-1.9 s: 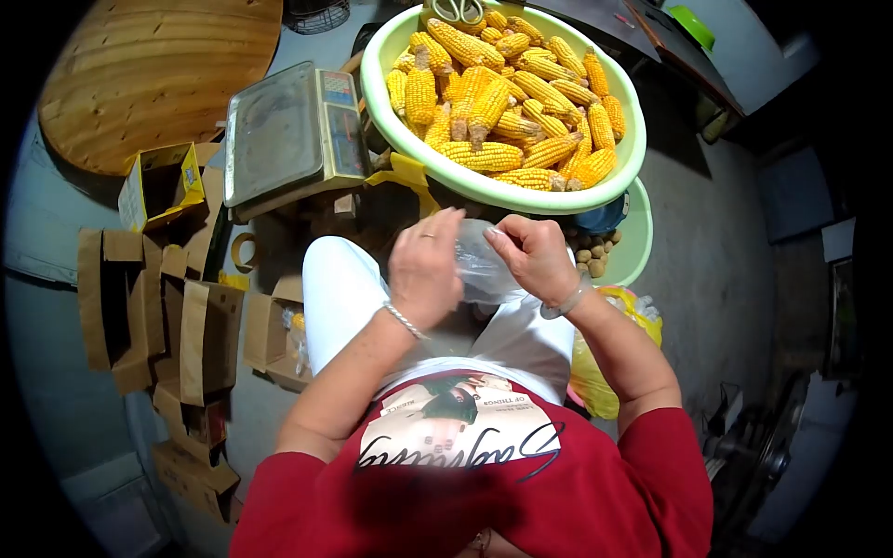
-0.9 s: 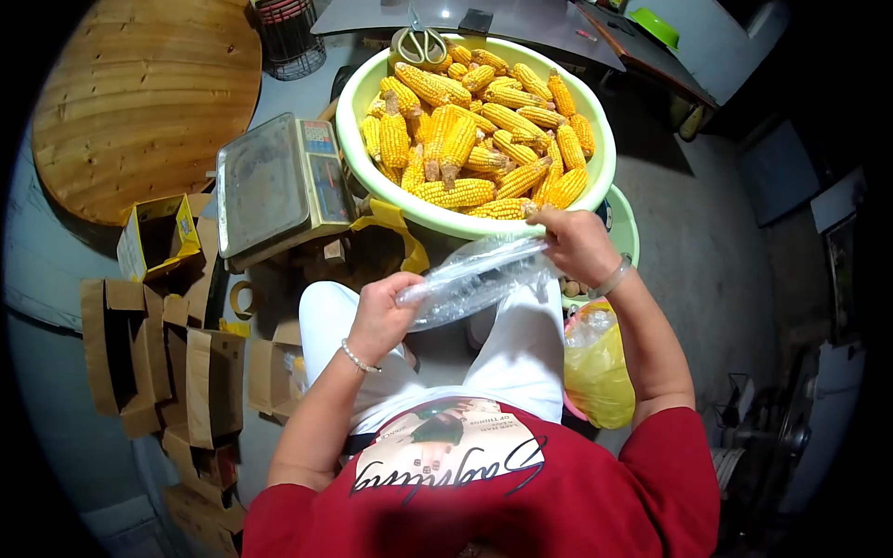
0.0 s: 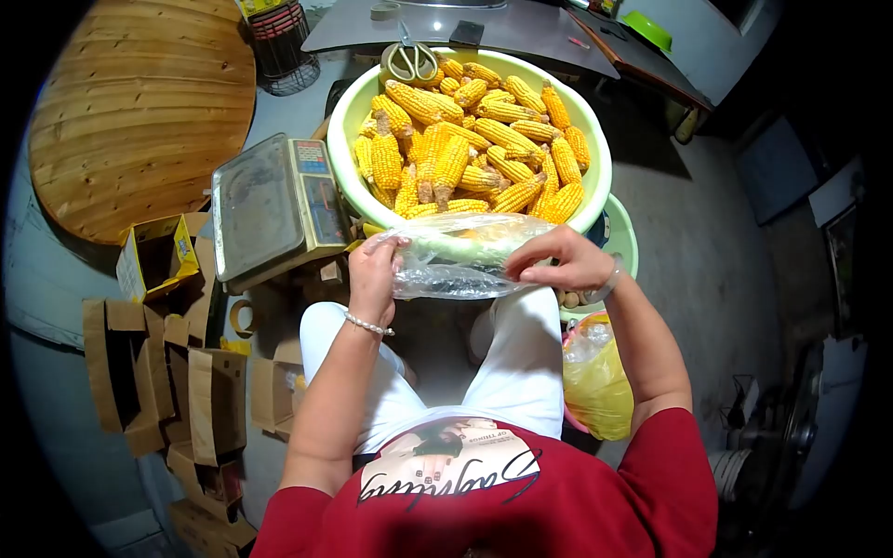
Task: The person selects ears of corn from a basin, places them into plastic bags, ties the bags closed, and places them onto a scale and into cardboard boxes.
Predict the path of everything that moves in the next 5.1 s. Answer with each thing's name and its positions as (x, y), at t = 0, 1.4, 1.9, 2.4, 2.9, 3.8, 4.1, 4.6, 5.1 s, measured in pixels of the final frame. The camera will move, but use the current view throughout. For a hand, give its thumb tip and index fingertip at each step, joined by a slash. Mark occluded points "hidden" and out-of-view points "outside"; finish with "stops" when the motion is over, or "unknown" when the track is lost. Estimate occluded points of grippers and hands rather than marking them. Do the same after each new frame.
clear plastic bag: (463, 257) (463, 247) (469, 237) (479, 234) (465, 216) (469, 228) (469, 229) (487, 219) (493, 213)
yellow ear of corn: (451, 163) (444, 168) (445, 158) (457, 188) (451, 209) (468, 216) (466, 218) (473, 219) (480, 214)
left hand: (395, 237)/(406, 240) (407, 238)/(413, 242) (407, 220)/(415, 223) (422, 194)/(428, 196) (423, 193)/(424, 194) (386, 226)/(384, 220) (390, 234)/(387, 224) (386, 224)/(391, 204) (451, 194)/(461, 175)
right hand: (525, 277)/(512, 267) (460, 168)/(443, 164) (457, 164)/(444, 146) (468, 213)/(445, 176) (458, 218)/(449, 196) (539, 212)/(536, 209) (547, 213)/(548, 215) (579, 203)/(569, 185) (527, 224)/(512, 174)

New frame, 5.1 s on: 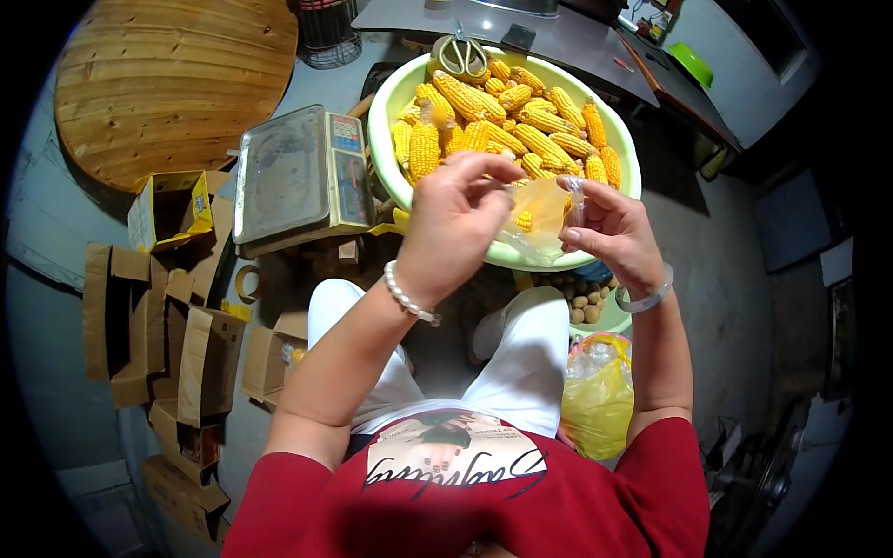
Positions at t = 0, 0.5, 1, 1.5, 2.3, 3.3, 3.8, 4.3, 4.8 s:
clear plastic bag: (534, 220) (547, 219) (525, 227) (447, 171) (269, 159) (275, 157) (278, 166) stops
yellow ear of corn: (525, 219) (494, 218) (463, 217) (434, 217) (277, 166) (280, 159) (275, 180) stops
left hand: (505, 195)/(517, 178) (541, 220)/(553, 151) (518, 207)/(523, 200) (427, 136)/(433, 130) (248, 129)/(258, 136) (277, 175)/(253, 158) (272, 277)/(270, 274) (306, 416)/(308, 418) (328, 401)/(331, 401)
right hand: (569, 237)/(560, 186) (560, 194)/(548, 185) (536, 218)/(525, 192) (561, 217)/(559, 207) (560, 228)/(557, 222) (560, 227)/(557, 221) stops

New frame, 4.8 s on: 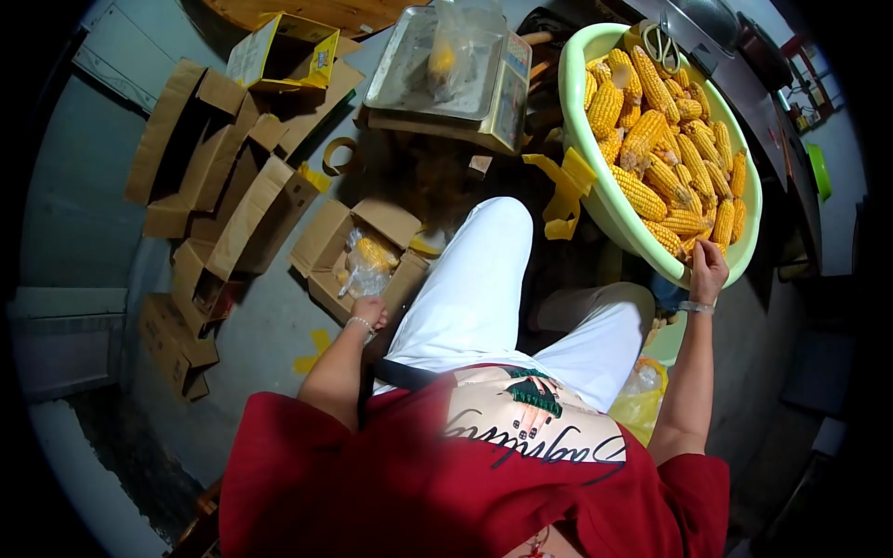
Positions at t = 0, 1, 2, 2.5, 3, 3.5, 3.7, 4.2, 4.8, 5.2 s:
clear plastic bag: (449, 50) (449, 50) (449, 50) (449, 50) (451, 35) (461, 50) (463, 40) (594, 18) (687, 190) (676, 194)
yellow ear of corn: (442, 60) (442, 60) (442, 60) (442, 60) (451, 57) (459, 54) (462, 53) (583, 31) (667, 203) (662, 208)
left hand: (382, 304)/(385, 306) (391, 302)/(393, 303) (406, 237)/(407, 236) (420, 153)/(404, 136) (478, 49)/(424, 8) (480, 17)/(461, 13) outside/(450, 1) outside (721, 169)/(725, 176) (718, 175)/(715, 179)
right hand: (697, 244)/(697, 240) (696, 246)/(696, 241) (697, 250)/(699, 242) (697, 253)/(699, 242) (696, 252)/(698, 243) (695, 253)/(696, 244) (696, 253)/(695, 244) (698, 250)/(698, 242) (696, 233)/(746, 184) (719, 201)/(708, 181)

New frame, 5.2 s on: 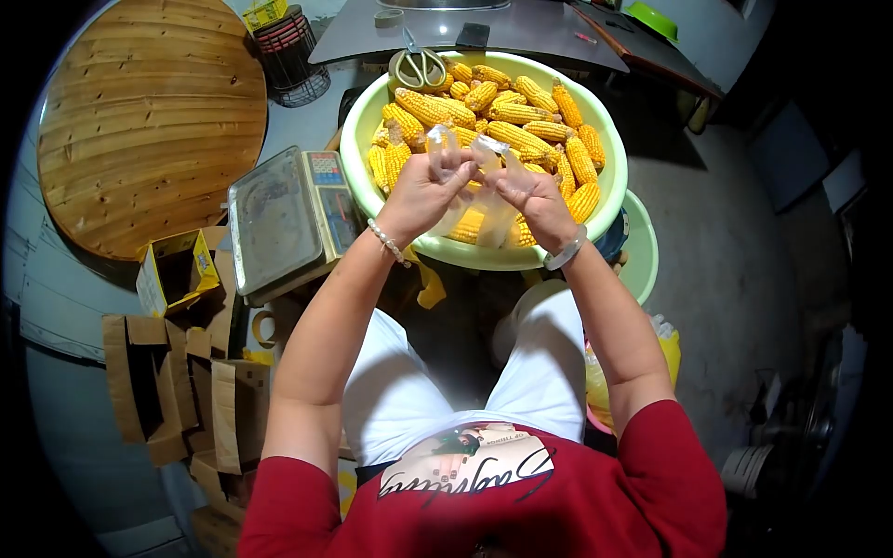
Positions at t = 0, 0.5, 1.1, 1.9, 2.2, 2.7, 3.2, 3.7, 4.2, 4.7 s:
clear plastic bag: (479, 202) (495, 214) (496, 216) (475, 215) (493, 220) (502, 209) (504, 226) (497, 228) (489, 225) (484, 216)
yellow ear of corn: (474, 225) (492, 228) (491, 234) (483, 231) (484, 232) (492, 230) (499, 242) (496, 238) (489, 233) (481, 229)
left hand: (475, 168)/(481, 171) (496, 183)/(497, 171) (480, 171)/(494, 173) (445, 188)/(446, 182) (503, 186)/(506, 172) (510, 193)/(487, 121) (479, 227)/(488, 204) (483, 198)/(494, 180) (471, 198)/(476, 189) (450, 184)/(451, 174)
right hand: (497, 186)/(480, 177) (532, 176)/(519, 184) (527, 211)/(494, 193) (526, 177)/(512, 190) (499, 188)/(490, 197) (527, 174)/(511, 192) (516, 184)/(500, 196) (504, 208)/(505, 203) (508, 200)/(498, 184) (515, 197)/(506, 177)

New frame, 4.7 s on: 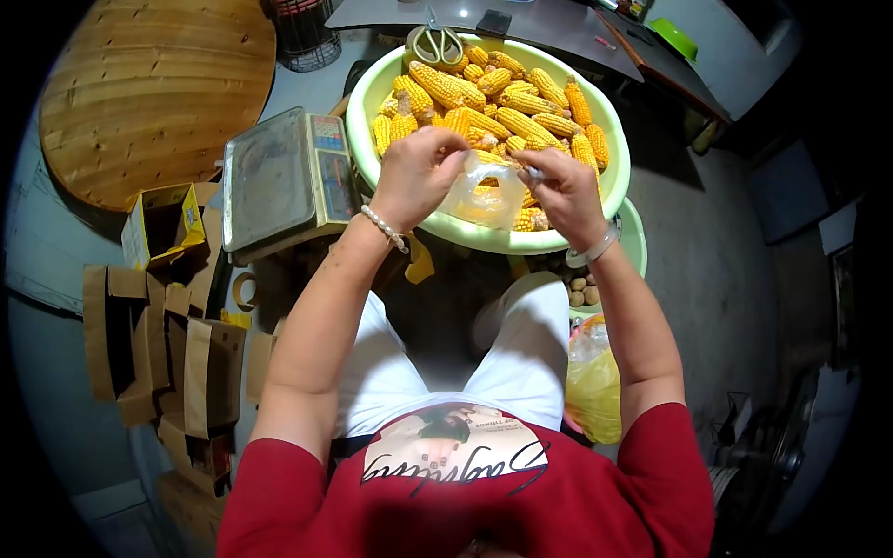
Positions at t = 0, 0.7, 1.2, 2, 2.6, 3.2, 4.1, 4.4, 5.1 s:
clear plastic bag: (486, 195) (495, 191) (451, 176) (327, 247) (258, 337) (280, 387) (298, 385) stops
yellow ear of corn: (483, 206) (486, 214) (448, 203) (349, 262) (274, 339) (292, 387) (302, 382) stops
left hand: (460, 155)/(462, 146) (495, 182)/(496, 174) (477, 123)/(467, 134) (315, 207)/(319, 213) (240, 321)/(242, 322) (259, 380)/(261, 380) (286, 393)/(290, 392) (292, 394)/(295, 393) (304, 403)/(304, 398)
right hand: (523, 177)/(517, 156) (536, 155)/(520, 144) (506, 214)/(497, 175) (435, 217)/(428, 218) (460, 212)/(461, 209) stops

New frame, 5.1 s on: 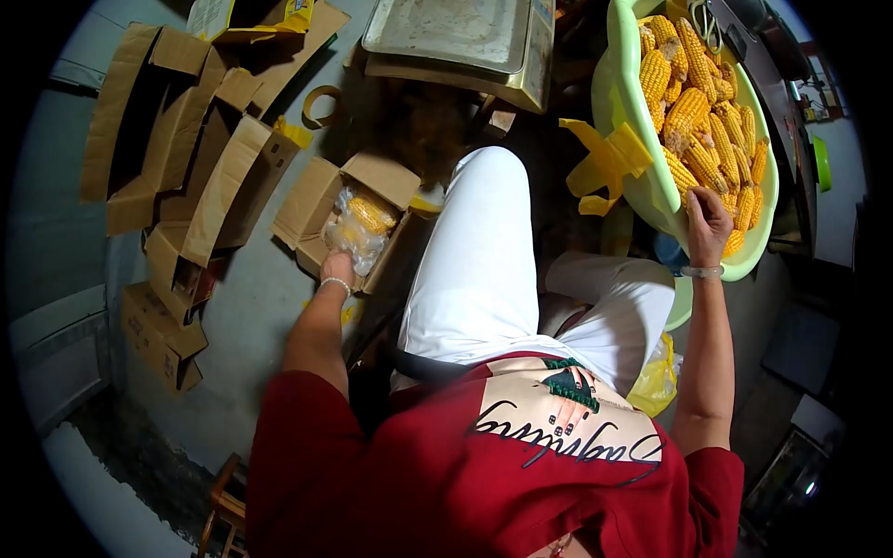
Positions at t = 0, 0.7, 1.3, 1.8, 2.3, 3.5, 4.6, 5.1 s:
clear plastic bag: hidden hidden hidden hidden (656, 347) (700, 348) (660, 304) (653, 305)
left hand: (347, 264)/(348, 258) (383, 268)/(376, 271) (392, 226)/(396, 230) (528, 164)/(530, 162) (535, 185)/(534, 183) (629, 289)/(633, 272) (672, 282)/(655, 294) (625, 262)/(629, 254)
right hand: (690, 194)/(690, 190) (689, 193)/(689, 190) (713, 229)/(712, 227) (710, 346)/(707, 345) (655, 348)/(664, 344) (730, 323)/(724, 319) (666, 309)/(680, 286) (685, 321)/(691, 301)

